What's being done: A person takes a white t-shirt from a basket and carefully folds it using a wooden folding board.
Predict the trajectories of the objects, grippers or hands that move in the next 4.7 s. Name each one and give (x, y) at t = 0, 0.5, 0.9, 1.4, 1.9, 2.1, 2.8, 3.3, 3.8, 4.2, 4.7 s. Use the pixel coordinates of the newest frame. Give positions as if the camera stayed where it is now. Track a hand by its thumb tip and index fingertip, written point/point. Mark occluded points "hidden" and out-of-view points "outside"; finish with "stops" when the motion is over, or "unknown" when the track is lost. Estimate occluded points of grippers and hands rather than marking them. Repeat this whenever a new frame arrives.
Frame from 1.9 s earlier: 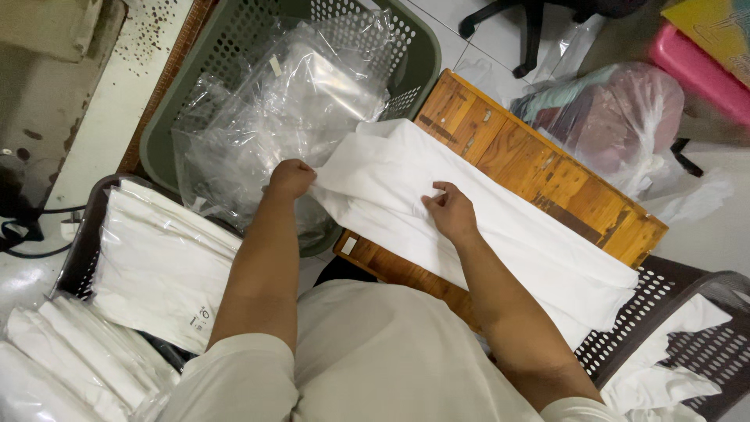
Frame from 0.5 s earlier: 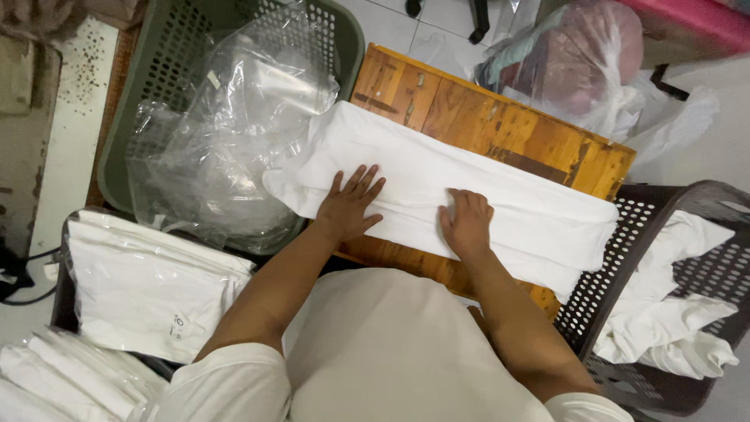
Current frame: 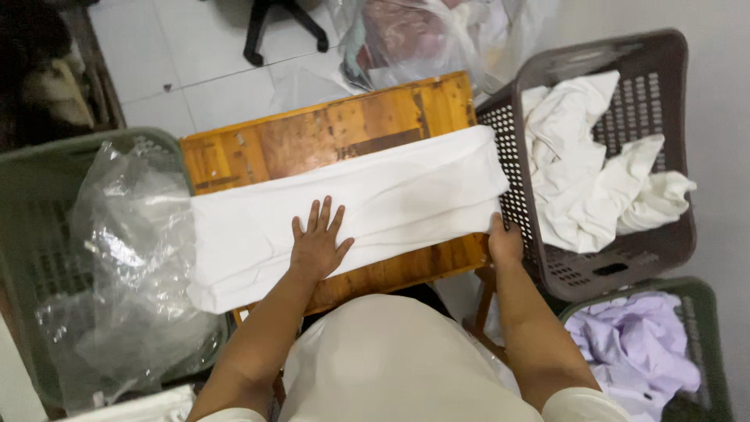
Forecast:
white t-shirt: (349, 216) (370, 200) (387, 187) (386, 199) (347, 211) (341, 209) (338, 209) (337, 210) (341, 211) stops
left hand: (353, 238)/(342, 209) (457, 166)/(461, 150) (483, 150)/(478, 125) (482, 142)/(490, 142) (406, 153)/(415, 145) (419, 156)/(400, 139) (433, 156)/(424, 152) (442, 169)/(420, 164) (432, 178)/(407, 171) (446, 190)/(426, 188) (453, 190)/(437, 190)
right hand: (496, 215)/(508, 220) (502, 184)/(500, 200) (498, 184)/(498, 207) (492, 201)/(499, 201) (427, 233)/(423, 209) (427, 245)/(424, 221) (450, 238)/(444, 221) (441, 234)/(445, 218) (454, 240)/(459, 236) (452, 239)/(450, 242) (449, 229)/(451, 235)

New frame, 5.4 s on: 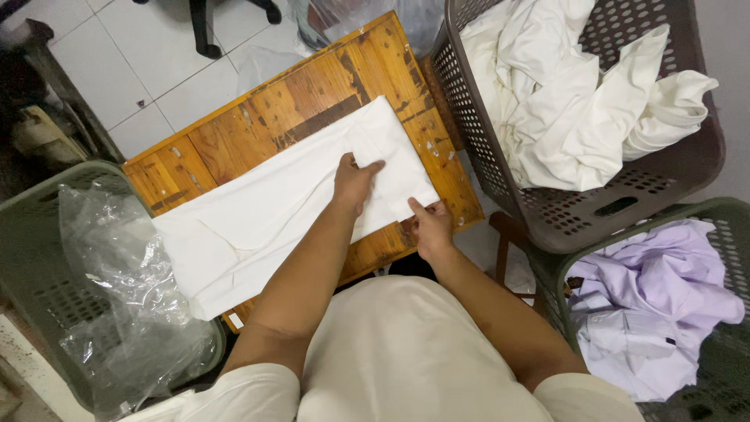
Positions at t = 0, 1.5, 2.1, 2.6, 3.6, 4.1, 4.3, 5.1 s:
white t-shirt: (298, 206) (292, 209) (293, 213) (320, 200) (305, 198) (321, 183) (318, 183) (314, 197)
left hand: (383, 159)/(365, 156) (397, 147)/(397, 117) (275, 246)/(246, 228) (325, 232)/(298, 209) (251, 252)/(237, 237) (181, 235)/(165, 227) (157, 215)/(162, 216) (219, 233)/(185, 224)
right hand: (410, 198)/(422, 204) (390, 203)/(398, 169) (396, 145)/(412, 143) (475, 108)/(493, 107) (452, 132)/(483, 94) (452, 141)/(474, 99) (450, 142)/(469, 104) (461, 143)/(477, 106)

